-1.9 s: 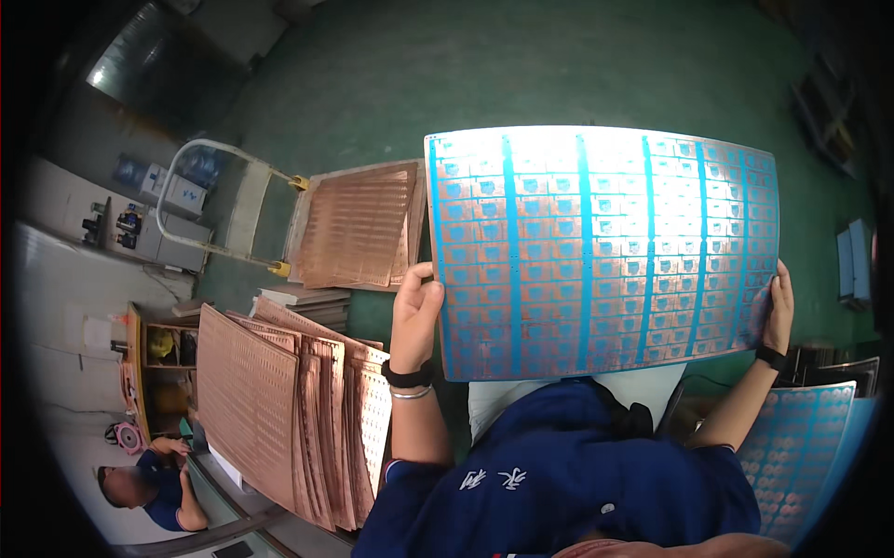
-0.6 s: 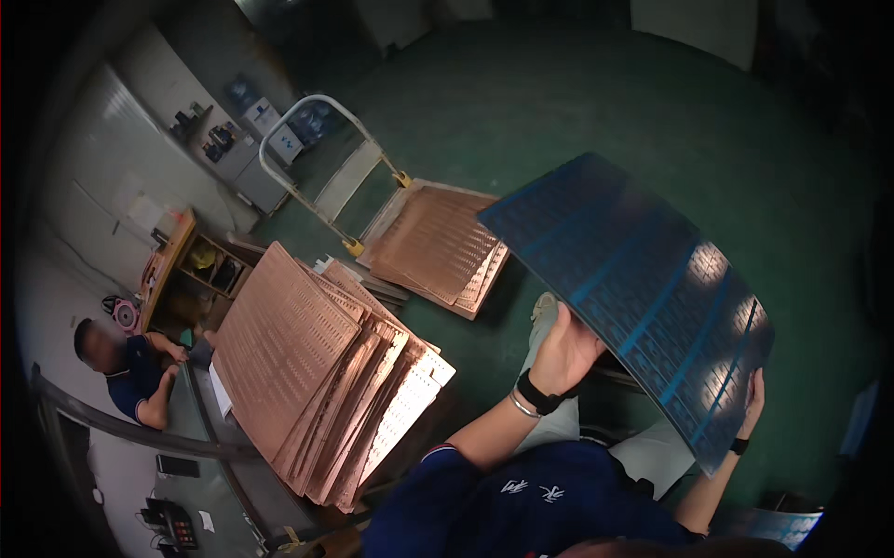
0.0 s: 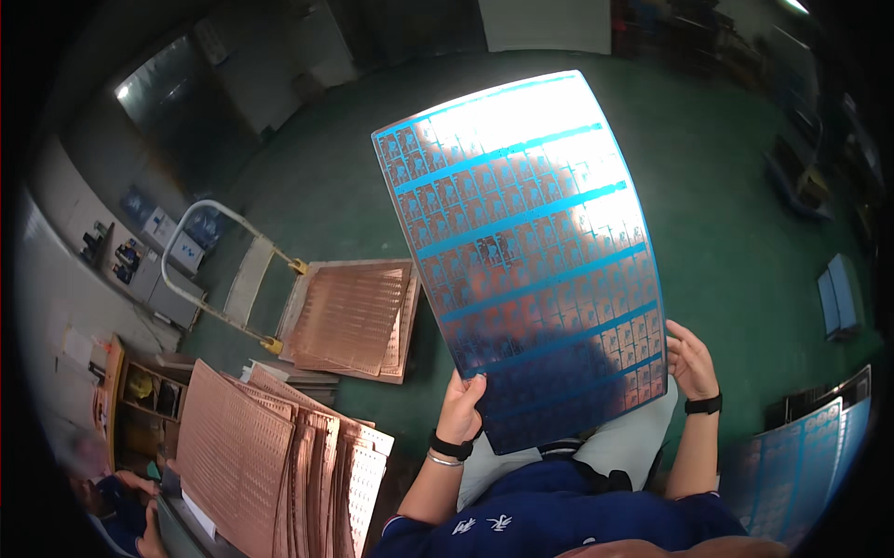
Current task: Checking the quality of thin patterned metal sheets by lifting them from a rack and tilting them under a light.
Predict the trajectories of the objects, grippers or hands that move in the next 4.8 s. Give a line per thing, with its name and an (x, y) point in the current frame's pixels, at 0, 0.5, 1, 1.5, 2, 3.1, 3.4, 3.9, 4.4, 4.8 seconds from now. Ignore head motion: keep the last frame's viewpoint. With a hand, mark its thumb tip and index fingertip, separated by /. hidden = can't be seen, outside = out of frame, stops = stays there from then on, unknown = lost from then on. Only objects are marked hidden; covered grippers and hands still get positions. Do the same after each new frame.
blue-patterned copper sheet: (528, 254) (570, 269) (589, 255) (602, 323) (605, 328) (613, 281) (646, 256) (603, 266) (584, 277) (576, 282)
left hand: (483, 376)/(480, 351) (454, 372)/(472, 344) (488, 386)/(477, 350) (471, 377)/(458, 342) (473, 377)/(464, 343) (549, 377)/(547, 352) (508, 393)/(508, 380) (498, 379)/(497, 372) stops
right hand: (685, 339)/(669, 320) (663, 331)/(654, 317) (682, 326)/(675, 308) unknown

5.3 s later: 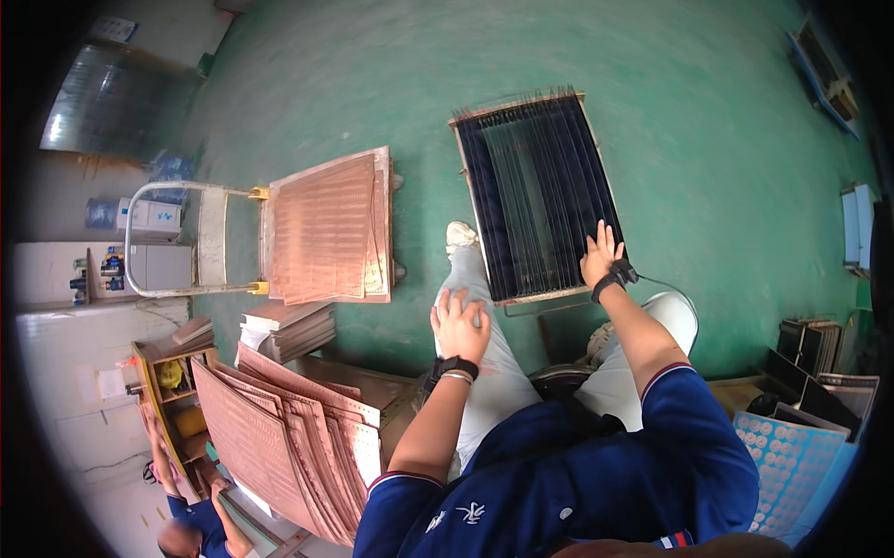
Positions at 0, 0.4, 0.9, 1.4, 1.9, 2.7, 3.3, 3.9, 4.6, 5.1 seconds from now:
blue-patterned copper sheet: hidden hidden (620, 175) (622, 236) (583, 263) (634, 221) (631, 282) (622, 286) (565, 323) (596, 359)
left hand: (481, 313)/(481, 307) (478, 314)/(477, 309) (487, 306)/(488, 301) (470, 322)/(494, 287) (441, 356)/(451, 323) (468, 368)/(477, 336) (388, 346)/(400, 333) (371, 339)/(396, 341) (356, 371)/(353, 359) (382, 380)/(384, 328)
right hand: (587, 258)/(589, 238) (586, 258)/(589, 246) (698, 255)/(690, 244) (742, 351)/(729, 328) (732, 346)/(713, 325) (722, 331)/(725, 295) (804, 363)/(809, 323) (805, 357)/(802, 316) (796, 324)/(796, 304) (803, 320)/(795, 297)

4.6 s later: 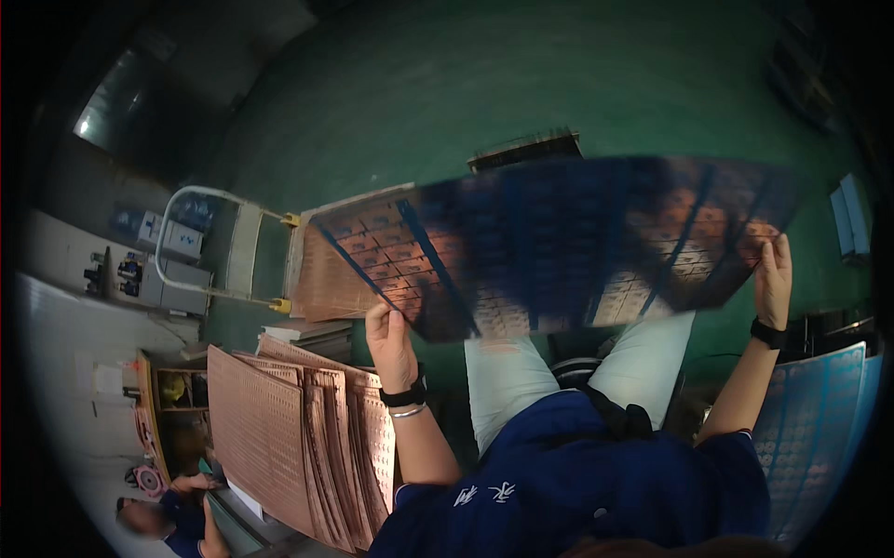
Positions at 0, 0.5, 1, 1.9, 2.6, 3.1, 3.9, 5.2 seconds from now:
blue-patterned copper sheet: (566, 244) (594, 268) (596, 257) (607, 261) (609, 271) (594, 269) (611, 282) (629, 150)
left hand: (393, 313)/(391, 303) (420, 305)/(421, 274) (432, 320)/(432, 288) (410, 319)/(408, 299) (413, 320)/(413, 301) (394, 318)/(397, 304) (432, 312)/(426, 296) (510, 311)/(511, 297)
right hand: (768, 245)/(763, 229) (770, 234)/(751, 211) (780, 246)/(769, 214) (777, 252)/(752, 234) (755, 241)/(738, 228) (737, 238)/(718, 220) (771, 240)/(741, 220) (672, 236)/(673, 215)

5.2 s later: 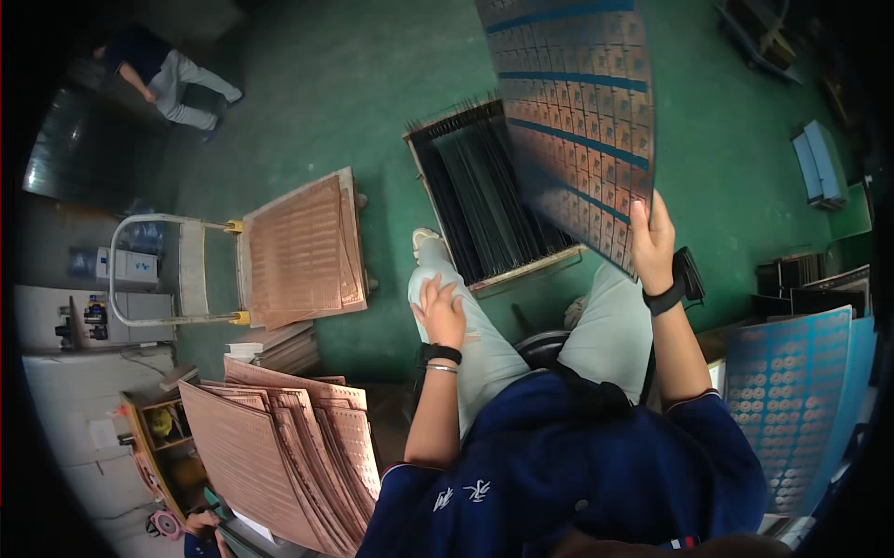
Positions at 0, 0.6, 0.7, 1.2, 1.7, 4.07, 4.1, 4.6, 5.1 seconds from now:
blue-patterned copper sheet: (576, 112) (532, 147) (532, 145) (525, 168) hidden hidden hidden hidden hidden
blue-patterned copper sheet: hidden hidden hidden hidden hidden (558, 128) (560, 121) (565, 204) (578, 248)
left hand: (465, 295)/(463, 281) (451, 286)/(448, 279) (450, 285)/(448, 280) (449, 287)/(448, 282) (449, 287)/(448, 282) (387, 323)/(416, 281) (405, 320)/(428, 279) (370, 304)/(371, 286) (362, 319)/(369, 301)
right hand: (634, 204)/(632, 180) (580, 198)/(579, 181) (579, 189)/(578, 173) (544, 209)/(539, 189) (538, 228)/(536, 221) (680, 212)/(669, 183) (676, 214)/(667, 183) (765, 235)/(757, 206) (757, 240)/(733, 220)

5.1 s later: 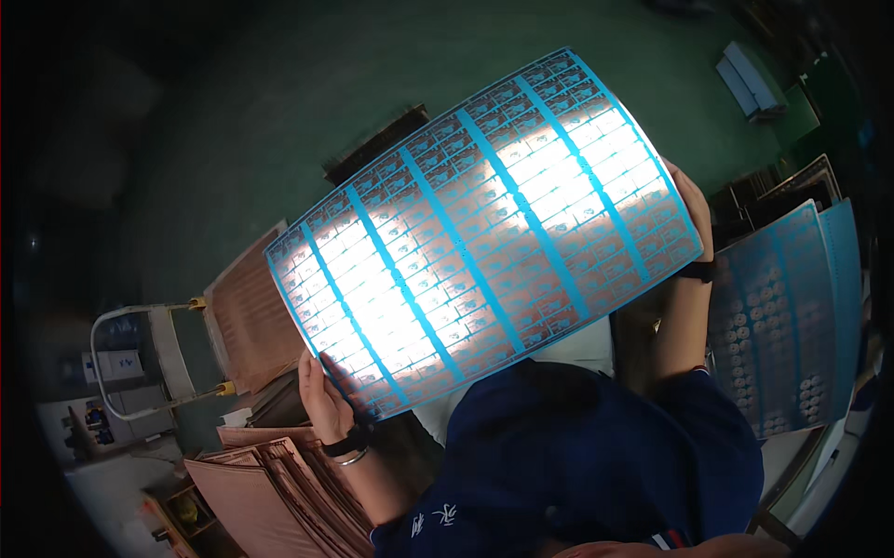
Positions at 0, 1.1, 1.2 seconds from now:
blue-patterned copper sheet: (482, 237) (449, 219) (443, 218)
left hand: (312, 358)/(314, 341) (286, 378)/(282, 354) (287, 377)/(281, 357)

